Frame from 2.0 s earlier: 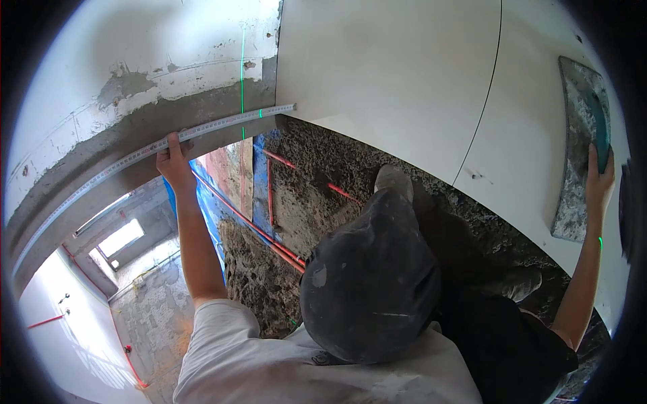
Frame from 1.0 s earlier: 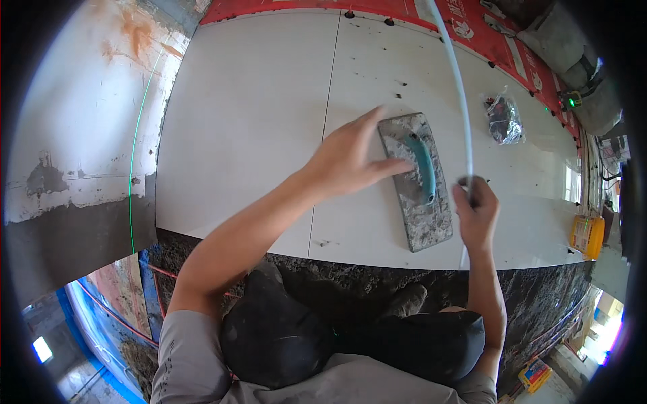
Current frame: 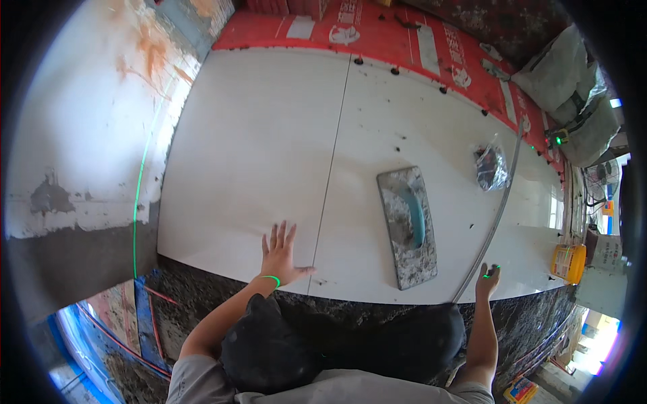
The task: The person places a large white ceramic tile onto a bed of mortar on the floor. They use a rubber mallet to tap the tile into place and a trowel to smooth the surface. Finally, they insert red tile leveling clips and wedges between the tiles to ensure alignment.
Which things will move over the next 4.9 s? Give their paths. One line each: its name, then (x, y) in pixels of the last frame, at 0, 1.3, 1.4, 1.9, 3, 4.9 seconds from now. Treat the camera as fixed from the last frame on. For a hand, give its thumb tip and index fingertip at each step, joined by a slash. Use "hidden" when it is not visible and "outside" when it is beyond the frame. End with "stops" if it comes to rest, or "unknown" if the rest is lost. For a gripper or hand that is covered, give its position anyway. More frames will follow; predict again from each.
left hand: (312, 270)/(291, 226) (201, 235)/(206, 234) (204, 239)/(209, 239) unknown
right hand: (484, 264)/(489, 267) (367, 255)/(371, 242) (369, 248)/(373, 235) (362, 293)/(362, 278) (394, 110)/(396, 109) (472, 368)/(473, 362)

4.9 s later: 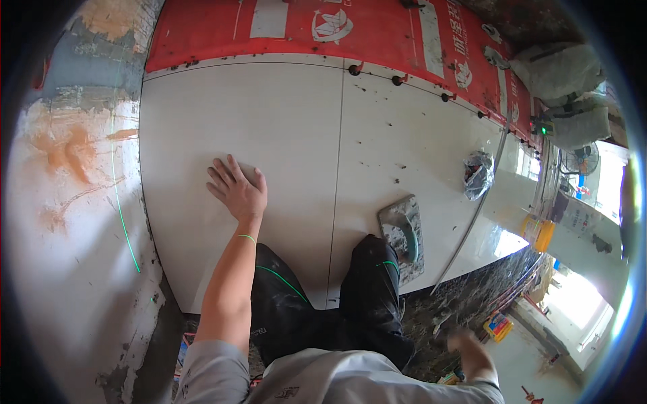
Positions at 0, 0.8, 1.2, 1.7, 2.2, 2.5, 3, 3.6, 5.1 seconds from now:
clear plastic bag of leveling clips: (478, 175) (478, 175) (478, 175) (476, 165) (502, 238) (503, 318) (428, 313) (432, 309) (438, 308)
left hand: (256, 173)/(228, 159) (269, 164)/(245, 147) (316, 212)/(285, 202) (322, 275)/(299, 269) (382, 291)/(367, 276) (407, 320)/(413, 282) (394, 316)/(406, 291) (396, 310)/(408, 286) (421, 306)/(422, 286)
right hand: (453, 336)/(453, 330) (440, 272)/(438, 277) (445, 222)/(450, 214) (476, 180)/(475, 173) (512, 230)/(511, 225) (502, 307)/(500, 309) (432, 317)/(435, 304) (440, 306)/(437, 288) (449, 293)/(445, 282)

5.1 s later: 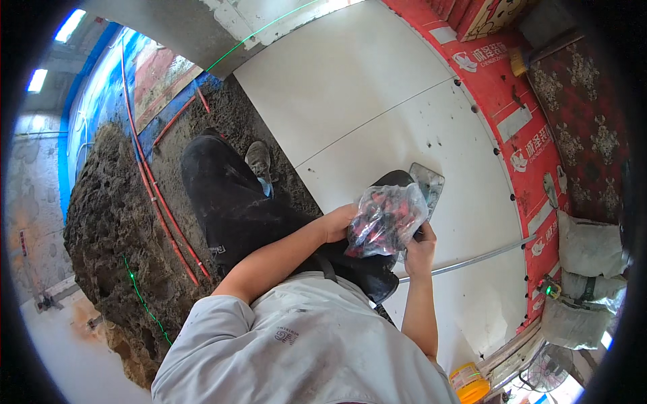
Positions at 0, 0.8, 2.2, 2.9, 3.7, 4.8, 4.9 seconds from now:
clear plastic bag of leveling clips: (386, 219) (450, 217) (463, 176) (478, 115) stops
red and black tile leveling clip: hidden hidden hidden (423, 111) (444, 93) stops
left hand: (375, 205)/(385, 207) (359, 187)/(361, 189) (406, 103)/(403, 107) (424, 113)/(425, 117) (412, 108)/(422, 86) (435, 86)/(437, 85) (436, 87)/(438, 84)
right hand: (402, 230)/(408, 217) (490, 242)/(500, 221) (466, 218)/(475, 211) (433, 117)/(431, 118) (450, 94)/(448, 98) (436, 95)/(440, 93) (437, 94)/(441, 92)

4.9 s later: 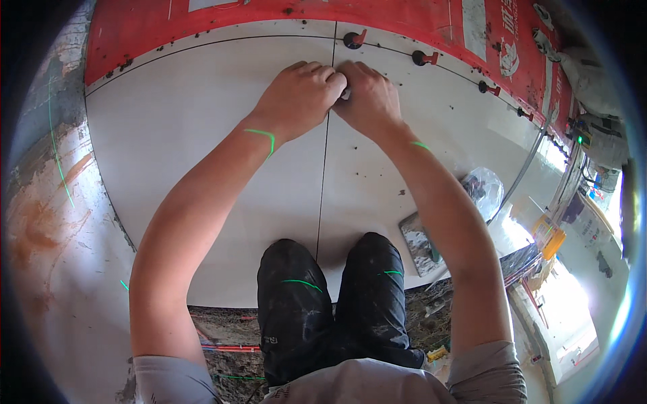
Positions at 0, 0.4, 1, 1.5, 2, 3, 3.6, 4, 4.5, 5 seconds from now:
red and black tile leveling clip: (345, 93) (344, 90) (351, 82) (343, 84) (338, 96) hidden (334, 83) stops
left hand: (331, 93)/(328, 88) (328, 89)/(329, 84) (330, 101)/(328, 91) (319, 87)/(321, 84) (320, 87)/(321, 85) (329, 89)/(322, 83) (316, 91)/(332, 47) (306, 87)/(315, 46) (171, 98)/(160, 63) (116, 97)/(100, 86)
right hand: (340, 94)/(341, 82) (336, 89)/(337, 77) (342, 89)/(331, 71) (333, 90)/(340, 80) (334, 89)/(340, 88) (336, 78)/(336, 103) (432, 155)/(432, 161) (475, 218)/(472, 217) (475, 223)/(483, 221) (494, 215)/(496, 207)

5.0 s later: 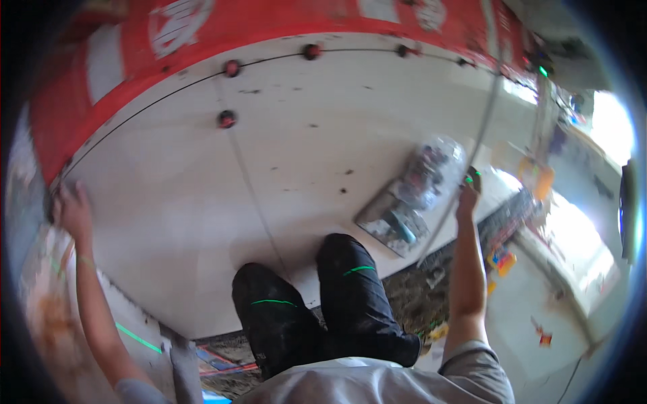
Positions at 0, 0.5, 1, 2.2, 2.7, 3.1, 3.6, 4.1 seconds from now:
red and black tile leveling clip: hidden hidden (485, 153) (194, 73) (182, 87) (186, 84) (196, 74) (196, 76)
left hand: (76, 183)/(60, 179) (74, 185)/(53, 186) (141, 181)/(126, 162) (187, 133)/(167, 102) (184, 130)/(165, 101) (186, 85)/(184, 88) stops
right hand: (466, 178)/(466, 169) (445, 165)/(443, 158) (488, 159)/(489, 161) (206, 57)/(209, 57) (191, 78)/(196, 74) (198, 77)/(191, 68) stops

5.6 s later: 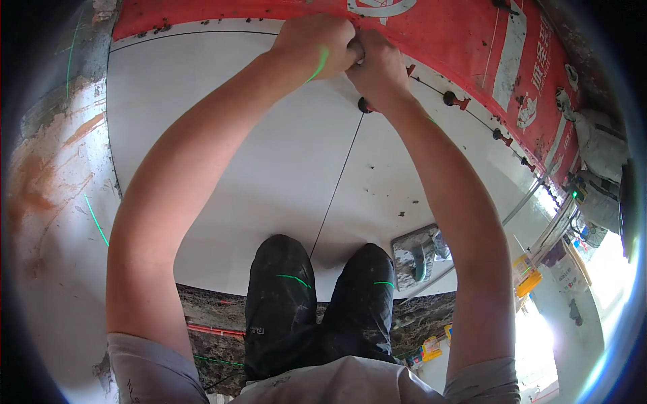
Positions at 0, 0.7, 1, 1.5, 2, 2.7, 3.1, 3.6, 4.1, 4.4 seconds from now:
clear plastic bag of leveling clips: (441, 243) (441, 243) (441, 243) (441, 243) (441, 243) (441, 243) (441, 243) (506, 252) (488, 268) (460, 292)
red and black tile leveling clip: (358, 53) (343, 49) stops
left hand: (349, 51)/(335, 49) (337, 66)/(322, 64) (348, 53)/(339, 55) (344, 55)/(335, 47) (330, 80)/(330, 38) (217, 70)/(215, 32) (155, 52)/(137, 38) (129, 50)/(114, 45) (246, 204)/(231, 176) (233, 202)/(209, 175)
right hand: (348, 59)/(350, 40) (356, 46)/(366, 53) (343, 45)/(363, 58) (341, 46)/(360, 58) (422, 110)/(431, 114) (469, 242)/(469, 233) (469, 234)/(467, 233) (469, 231)/(472, 223) (476, 197)/(479, 188) (465, 205)/(467, 197)

